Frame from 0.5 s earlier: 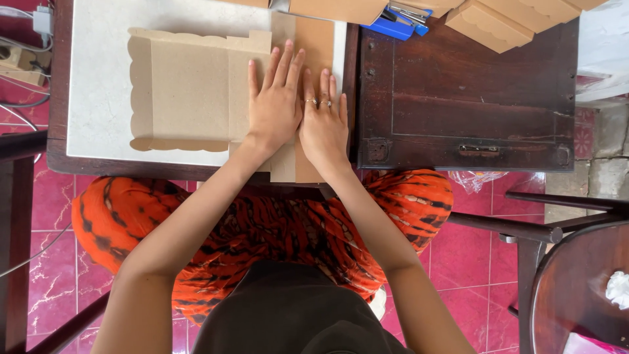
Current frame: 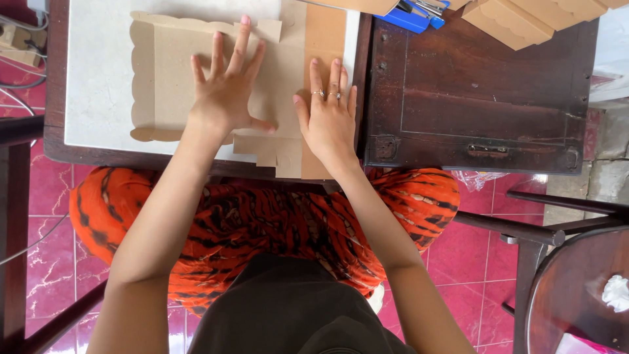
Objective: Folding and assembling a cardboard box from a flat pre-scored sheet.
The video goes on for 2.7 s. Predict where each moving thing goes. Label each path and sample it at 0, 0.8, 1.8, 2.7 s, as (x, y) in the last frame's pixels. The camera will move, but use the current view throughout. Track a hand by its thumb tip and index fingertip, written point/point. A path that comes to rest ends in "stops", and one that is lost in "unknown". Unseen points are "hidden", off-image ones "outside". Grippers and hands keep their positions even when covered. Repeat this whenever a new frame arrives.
flat pre-scored cardboard box sheet: (251, 87) (247, 85) (262, 91) (287, 97)
left hand: (272, 137)/(261, 42) (275, 144)/(274, 38) (277, 149)/(274, 45) (306, 146)/(297, 54)
right hand: (296, 97)/(315, 62) (290, 95)/(299, 58) (359, 90)/(388, 24) (376, 65)/(367, 10)

